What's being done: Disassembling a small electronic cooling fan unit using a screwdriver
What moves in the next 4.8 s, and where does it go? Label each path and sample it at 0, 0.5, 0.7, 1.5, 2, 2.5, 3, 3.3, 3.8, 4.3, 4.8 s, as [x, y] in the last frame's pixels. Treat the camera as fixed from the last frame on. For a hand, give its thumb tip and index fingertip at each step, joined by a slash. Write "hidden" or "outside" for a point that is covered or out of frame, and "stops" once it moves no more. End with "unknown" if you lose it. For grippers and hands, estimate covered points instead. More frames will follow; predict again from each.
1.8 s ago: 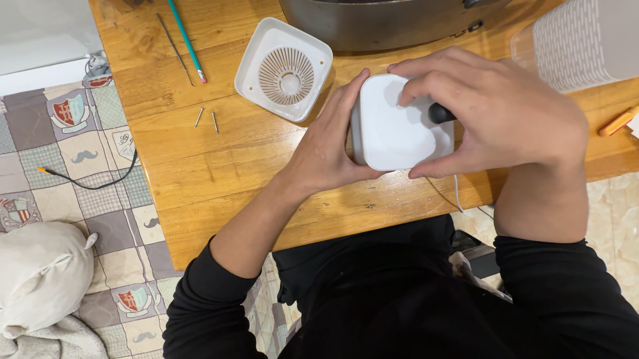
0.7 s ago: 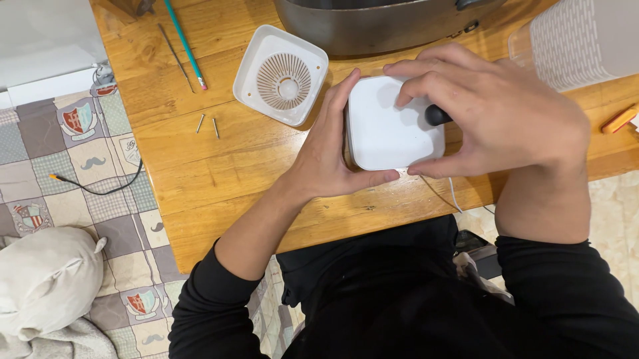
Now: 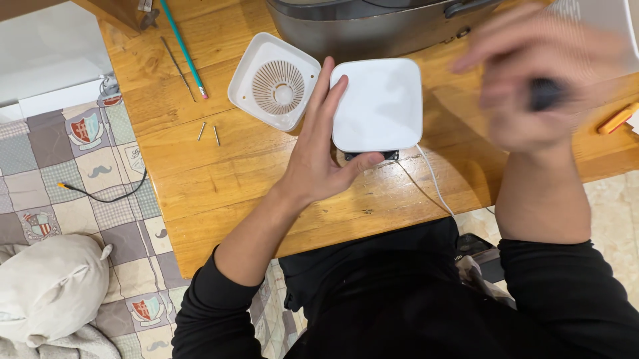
white square fan housing with cord: [376, 106] [377, 97] [377, 97] [394, 100] [371, 128] [372, 122] [392, 129] [388, 133] [369, 137] stops
black-handled screwdriver: [543, 95] [455, 137] [394, 145] [356, 170] [304, 182] [299, 182] [339, 188] [340, 198] [342, 203] [409, 89] [427, 90]
metal screwdriver shaft: hidden [370, 141] [342, 143] [319, 137] [309, 135] [302, 135] [327, 142] [327, 155] [316, 156] [360, 112] [378, 112]
black cooling fan: [373, 156] [373, 156] [373, 156] hidden hidden [440, 107] [443, 93] [446, 94] [419, 112] stops
left hand: [382, 156]/[344, 78] [377, 169]/[356, 121] [346, 149]/[347, 129] [391, 152]/[351, 126] [321, 132]/[337, 91] [323, 144]/[307, 129] [359, 134]/[330, 134] [337, 129]/[327, 148] [311, 135]/[314, 148] [364, 114]/[356, 104] [371, 114]/[370, 103]
right hand: [487, 90]/[485, 96] [507, 170]/[443, 131] [370, 177]/[386, 149] [400, 174]/[440, 68] [373, 169]/[453, 67] [424, 147]/[480, 82] [433, 118]/[444, 109] [430, 123]/[439, 113] [413, 165]/[418, 140] [408, 98]/[414, 75] [433, 95]/[445, 75]

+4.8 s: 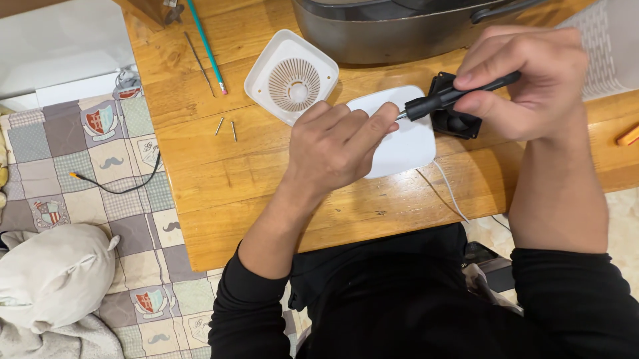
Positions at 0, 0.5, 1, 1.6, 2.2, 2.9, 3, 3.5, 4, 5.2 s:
black-handled screwdriver: [449, 96] [453, 95] [545, 31] [417, 92] [411, 97] [407, 94] [409, 96] [409, 99] [408, 102] [464, 87]
metal screwdriver shaft: [399, 116] [400, 117] [403, 81] [286, 90] [294, 107] [324, 105] [322, 107] [326, 113] [334, 116] [382, 108]
left hand: [392, 118]/[392, 106] [389, 120]/[388, 111] [349, 109]/[354, 107] [318, 99]/[315, 88] [321, 105]/[317, 97] [367, 106]/[366, 91] [355, 105]/[357, 88] [352, 107]/[345, 104] [367, 112]/[363, 107] [424, 177]/[410, 96]
right hand: [455, 101]/[468, 82] [465, 95]/[476, 78] [530, 52]/[541, 35] [415, 103]/[420, 76] [413, 97]/[400, 81] [406, 100]/[396, 83] [405, 100]/[396, 82] [404, 104]/[396, 87] [402, 111]/[398, 96] [435, 110]/[456, 81]

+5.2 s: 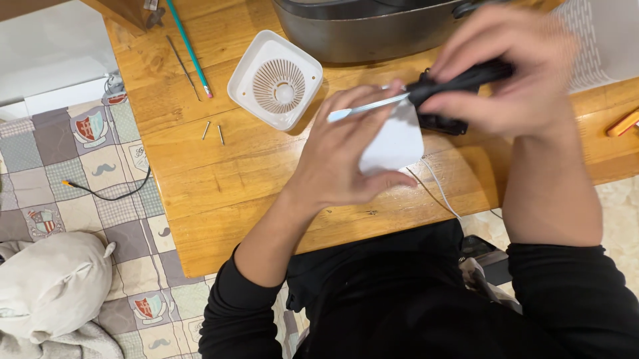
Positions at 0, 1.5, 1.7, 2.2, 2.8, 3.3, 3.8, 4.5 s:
white square fan housing with cord: [389, 140] [351, 130] [352, 129] [352, 130] [351, 129] [352, 131] [352, 131] [354, 137]
black-handled screwdriver: [449, 83] [440, 121] [449, 128] [443, 129] [436, 130] [429, 133] [427, 134] [425, 111]
metal screwdriver shaft: [367, 107] [402, 136] [411, 153] [396, 151] [396, 148] [396, 149] [395, 148] hidden
left hand: [413, 175]/[395, 93] [386, 156]/[385, 136] [385, 157]/[384, 136] [386, 156]/[384, 135] [385, 157]/[385, 137] [385, 155]/[386, 136] [384, 154]/[388, 138] [385, 158]/[390, 114]
right hand: [421, 107]/[441, 77] [414, 144]/[423, 132] [433, 153]/[438, 146] [416, 147]/[433, 140] [413, 146]/[444, 138] [417, 146]/[436, 140] [416, 142]/[445, 132] [400, 111]/[430, 111]

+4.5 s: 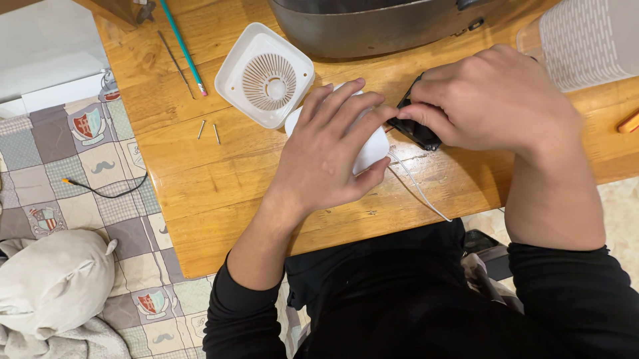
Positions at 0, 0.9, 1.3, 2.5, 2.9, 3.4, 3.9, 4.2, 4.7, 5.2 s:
white square fan housing with cord: [355, 136] [355, 137] [358, 135] [350, 140] [354, 137] [372, 129] [373, 128] [377, 135] [380, 136] [363, 117]
black-handled screwdriver: [429, 107] [426, 122] [417, 134] [431, 117] [437, 112] [443, 109] [436, 105] [426, 105] [447, 69] [432, 91]
metal screwdriver shaft: hidden hidden [390, 129] [396, 124] [411, 111] [416, 109] [412, 108] [403, 109] [405, 103] [407, 96]
left hand: [388, 157]/[393, 110] [387, 161]/[393, 113] [394, 163]/[386, 120] [361, 186]/[394, 112] [385, 183]/[405, 109] [385, 174]/[388, 98] [387, 170]/[387, 90] [383, 179]/[397, 97] [389, 179]/[400, 95] [390, 153]/[366, 75]
right hand: [403, 107]/[435, 106] [408, 119]/[422, 117] [396, 128]/[403, 124] [418, 118]/[423, 120] [420, 111]/[443, 112] [427, 111]/[439, 120] [425, 108]/[443, 113] [414, 110]/[403, 103] [406, 99]/[396, 94] [422, 95]/[420, 94]

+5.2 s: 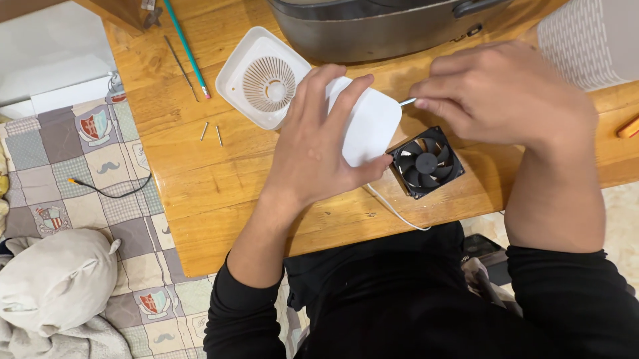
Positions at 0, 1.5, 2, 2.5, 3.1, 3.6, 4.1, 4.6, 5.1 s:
white square fan housing with cord: [363, 122] [361, 137] [364, 138] [366, 138] [368, 144] [361, 130] [364, 134] stops
black-handled screwdriver: [431, 97] [460, 104] [441, 85] [436, 88] [444, 124] [432, 126] [426, 134] [425, 140] [425, 100]
metal screwdriver shaft: [407, 102] [414, 113] [405, 90] [403, 93] [414, 131] [406, 132] [407, 136] [406, 140] [411, 101]
left hand: [389, 156]/[366, 80] [375, 182]/[380, 118] [380, 184]/[386, 113] [379, 184]/[384, 109] [387, 184]/[396, 118] [386, 157]/[374, 108] [391, 155]/[377, 107] [394, 149]/[370, 106] [380, 182]/[371, 94]
right hand: [421, 100]/[420, 99] [443, 104]/[448, 115] [431, 80]/[431, 82] [428, 81]/[429, 85] [433, 120]/[446, 131] [423, 123]/[441, 126] [401, 143]/[447, 133] [403, 141]/[445, 138] [412, 99]/[434, 101]

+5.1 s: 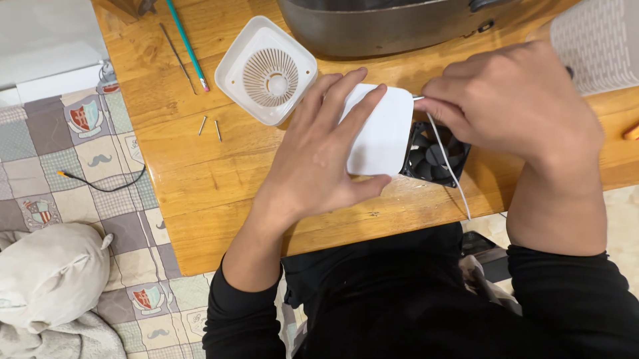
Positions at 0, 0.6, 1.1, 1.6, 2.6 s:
white square fan housing with cord: [375, 130] [374, 116] [376, 112] [378, 118] [390, 108]
black-handled screwdriver: [433, 98] [436, 146] [436, 140] [442, 145] [446, 158]
metal screwdriver shaft: [418, 98] hidden hidden hidden [424, 152]
left hand: [385, 181]/[380, 91] [402, 156]/[369, 77] [411, 147]/[373, 82] [385, 166]/[378, 83] [411, 151]/[378, 81]
right hand: [420, 96]/[442, 99] [422, 154]/[433, 148] [421, 152]/[431, 146] [424, 154]/[460, 160] [434, 166]/[436, 176]

